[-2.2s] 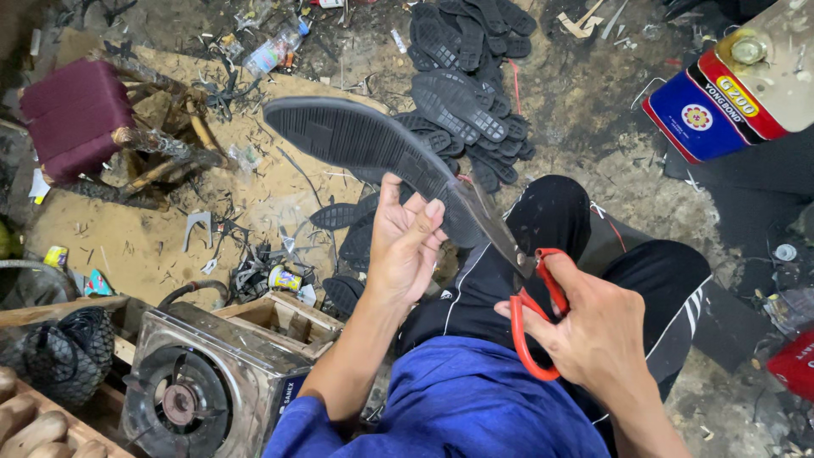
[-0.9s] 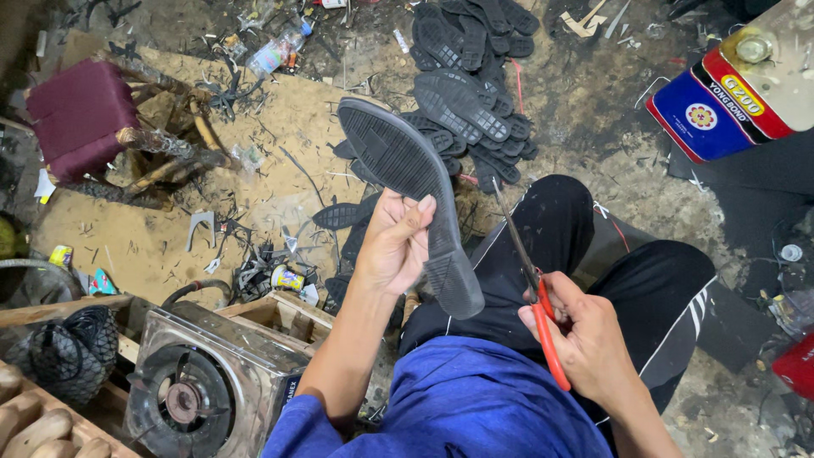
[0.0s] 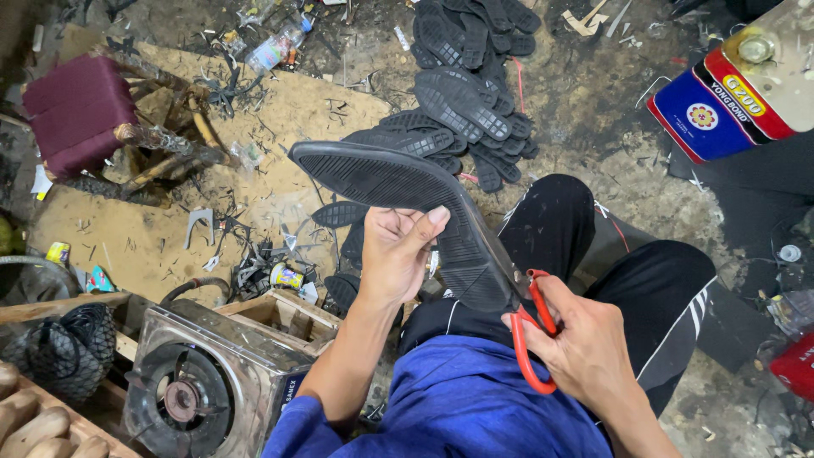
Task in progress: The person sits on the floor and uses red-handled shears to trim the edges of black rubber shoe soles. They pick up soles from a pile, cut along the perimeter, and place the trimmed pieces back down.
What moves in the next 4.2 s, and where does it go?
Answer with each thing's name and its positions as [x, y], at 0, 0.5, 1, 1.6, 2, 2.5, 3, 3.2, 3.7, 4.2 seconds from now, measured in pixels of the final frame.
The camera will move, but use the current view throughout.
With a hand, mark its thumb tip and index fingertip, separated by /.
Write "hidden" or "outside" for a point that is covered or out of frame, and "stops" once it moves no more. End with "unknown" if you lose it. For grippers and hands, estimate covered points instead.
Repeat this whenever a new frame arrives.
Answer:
red-handled shears: [521, 293] [529, 284] [536, 275] [525, 282] [518, 303] [524, 283] [531, 279] [532, 282] [525, 286] [526, 272]
black rubber shoe sole: [417, 195] [422, 199] [448, 213] [429, 207] [410, 202] [437, 216] [445, 223] stops
left hand: [440, 214]/[431, 188] [440, 217]/[436, 193] [456, 230]/[451, 188] [434, 221]/[419, 166] [440, 231]/[426, 226] [462, 252]/[462, 202] [466, 261]/[437, 262] [464, 263]/[463, 222] [459, 233]/[456, 195] [452, 229]/[451, 185]
right hand: [504, 321]/[535, 293] [514, 316]/[541, 283] [527, 303]/[547, 274] [513, 306]/[521, 297] [507, 327]/[524, 291] [517, 309]/[534, 275] [518, 311]/[544, 279] [516, 314]/[544, 280] [505, 315]/[533, 286] [506, 304]/[537, 278]

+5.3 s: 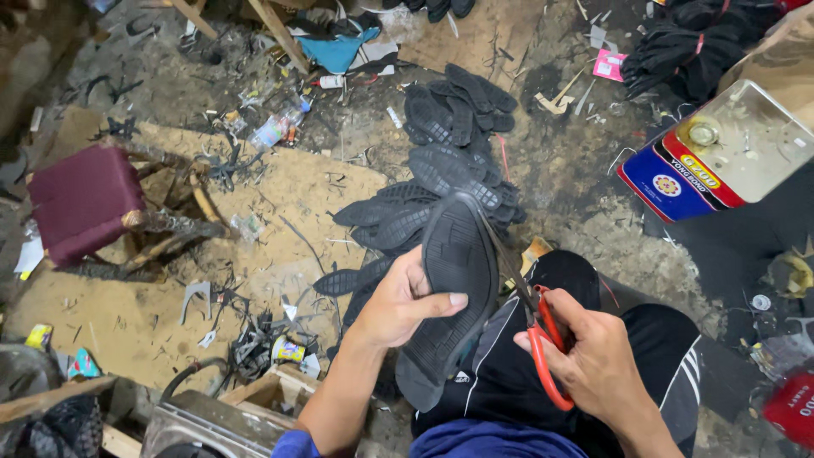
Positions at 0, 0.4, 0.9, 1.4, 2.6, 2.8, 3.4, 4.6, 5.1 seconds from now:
red-handled shears: [530, 308] [545, 306] [561, 295] [568, 297] [569, 341] [570, 343] [572, 382] [570, 353] [550, 409]
black rubber shoe sole: [452, 293] [460, 282] [478, 270] [491, 269] [505, 347] [508, 347] [466, 329] [464, 210] [437, 263]
left hand: [461, 304]/[467, 246] [464, 299]/[477, 246] [483, 281]/[494, 233] [496, 280]/[509, 230] [508, 327]/[512, 300] [512, 336]/[518, 313] [465, 339]/[475, 315] [402, 251]/[388, 218] [447, 279]/[442, 252]
right hand: [522, 339]/[543, 314] [533, 332]/[555, 317] [545, 317]/[570, 314] [555, 321]/[581, 323] [554, 384]/[586, 330] [551, 390]/[587, 336] [566, 433]/[588, 371] [555, 377]/[556, 382] [533, 436]/[542, 394]

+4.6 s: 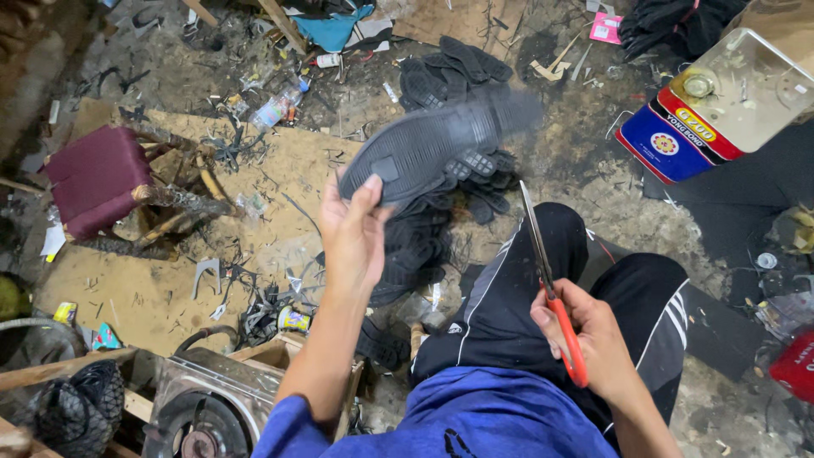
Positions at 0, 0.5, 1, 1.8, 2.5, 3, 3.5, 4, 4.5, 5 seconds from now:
red-handled shears: [549, 286] [530, 338] [507, 293] [512, 295] [521, 297] [522, 303] [523, 299] [523, 313] stops
black rubber shoe sole: [439, 146] [414, 198] [425, 210] [414, 202] [425, 207] [430, 208] [434, 200] [419, 197] [428, 211] [436, 238]
left hand: [380, 186]/[367, 159] [423, 212]/[420, 189] [444, 230]/[441, 205] [440, 235]/[430, 209] [455, 252]/[450, 217] [446, 247]/[435, 196] [458, 261]/[447, 202] [436, 240]/[427, 206] [441, 242]/[431, 198] [449, 243]/[434, 194]
right hand: [534, 308]/[536, 315] [512, 362]/[523, 327] [485, 332]/[524, 282] [490, 334]/[526, 298] [497, 335]/[532, 299] [503, 338]/[530, 284] [499, 333]/[533, 297] [508, 342]/[536, 324] [510, 344]/[542, 331] [515, 333]/[529, 330]

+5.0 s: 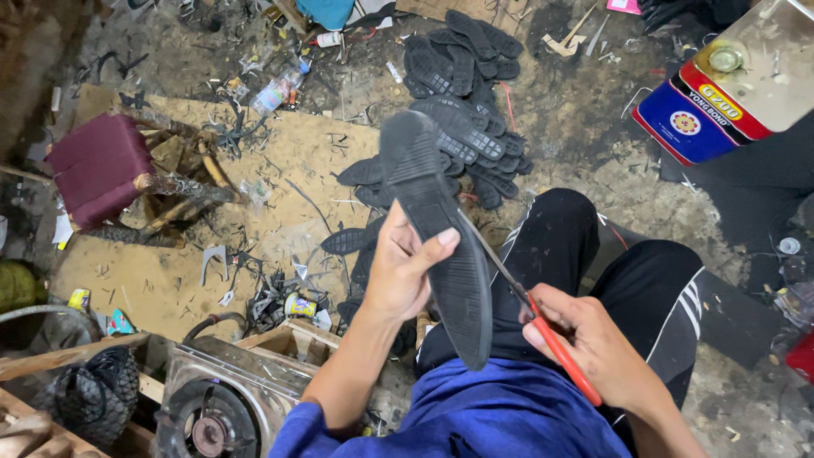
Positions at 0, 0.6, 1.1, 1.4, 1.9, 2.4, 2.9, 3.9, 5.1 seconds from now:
red-handled shears: [532, 310] [554, 281] [559, 247] [581, 253] [571, 262] [571, 267] [547, 302] [616, 295] [610, 303]
black rubber shoe sole: [439, 232] [446, 232] [490, 239] [510, 251] [500, 208] [496, 209] [484, 245] [475, 290] [434, 298]
left hand: [452, 237]/[436, 185] [434, 219]/[442, 191] [464, 239]/[480, 226] [465, 214]/[492, 227] [492, 246]/[476, 188] [486, 254]/[471, 199] [467, 232]/[465, 198] [463, 292]/[478, 247] [422, 296]/[458, 268]
right hand: [521, 330]/[537, 327] [543, 302]/[540, 307] [521, 300]/[532, 266] [529, 294]/[544, 262] [527, 301]/[537, 271] [526, 307]/[535, 276] [513, 333]/[522, 308] [609, 339]/[661, 303] [637, 349]/[660, 288]

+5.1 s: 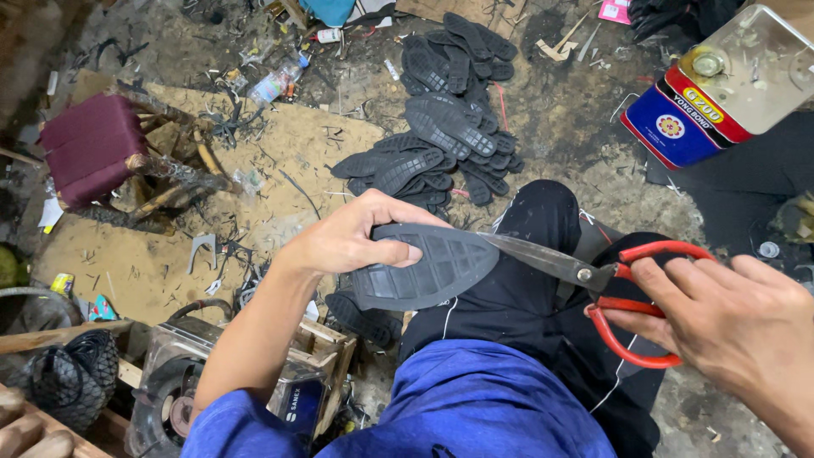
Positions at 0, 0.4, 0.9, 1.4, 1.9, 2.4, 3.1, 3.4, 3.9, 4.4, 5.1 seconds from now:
red-handled shears: [593, 277] [623, 242] [585, 267] [607, 265] [601, 239] [565, 254] [633, 194] [648, 179] [580, 255] [574, 259] [577, 261]
black rubber shoe sole: [422, 265] [452, 234] [484, 220] [478, 211] [426, 168] [400, 160] [463, 188] [524, 257] [474, 249] stops
left hand: [410, 262]/[446, 237] [444, 241]/[456, 189] [470, 209]/[451, 144] [459, 194]/[442, 139] [441, 193]/[408, 139] [410, 185]/[371, 127] [448, 225]/[448, 188] [472, 254]/[458, 223] [475, 226]/[476, 203] [471, 227]/[475, 203] [470, 231]/[474, 207]
right hand: [618, 322]/[641, 261] [596, 272]/[613, 245] [542, 304]/[550, 283] [550, 301]/[563, 283] [559, 266]/[555, 255] [531, 278]/[533, 272] [542, 236]/[575, 214] [546, 224]/[591, 198] [560, 289]/[605, 253] [561, 292]/[605, 267] [569, 291]/[614, 266]

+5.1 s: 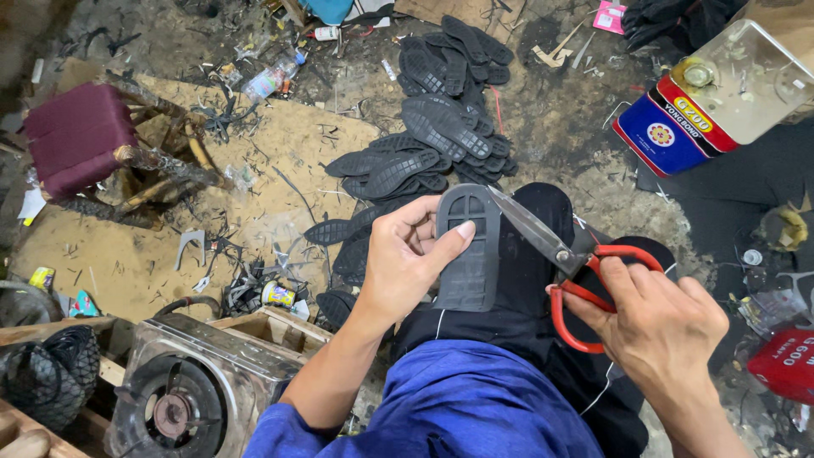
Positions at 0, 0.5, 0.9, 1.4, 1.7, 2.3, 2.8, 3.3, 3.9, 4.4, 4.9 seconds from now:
red-handled shears: [572, 263] [602, 259] [576, 266] [557, 267] [557, 267] [561, 260] [561, 270] [573, 266] [536, 260] [529, 260] [513, 269]
black rubber shoe sole: [467, 251] [458, 210] [435, 192] [418, 195] [419, 196] [459, 211] [461, 219] [393, 206] [350, 290] [351, 319] [342, 310]
left hand: [468, 231]/[472, 207] [436, 188]/[435, 172] [463, 205]/[444, 159] [459, 207]/[402, 152] [464, 213]/[407, 149] [443, 176]/[441, 147] [459, 206]/[456, 167] [388, 186]/[376, 155] [340, 265]/[320, 247] [384, 278]/[373, 273] [398, 240]/[362, 269]
right hand: [563, 293]/[608, 269] [585, 279]/[621, 264] [554, 289]/[594, 264] [540, 301]/[583, 273] [544, 296]/[588, 268] [517, 296]/[530, 276] [541, 291]/[573, 270] [557, 281]/[570, 272] [526, 279]/[524, 277] [519, 277]/[515, 279] [501, 281]/[492, 287]

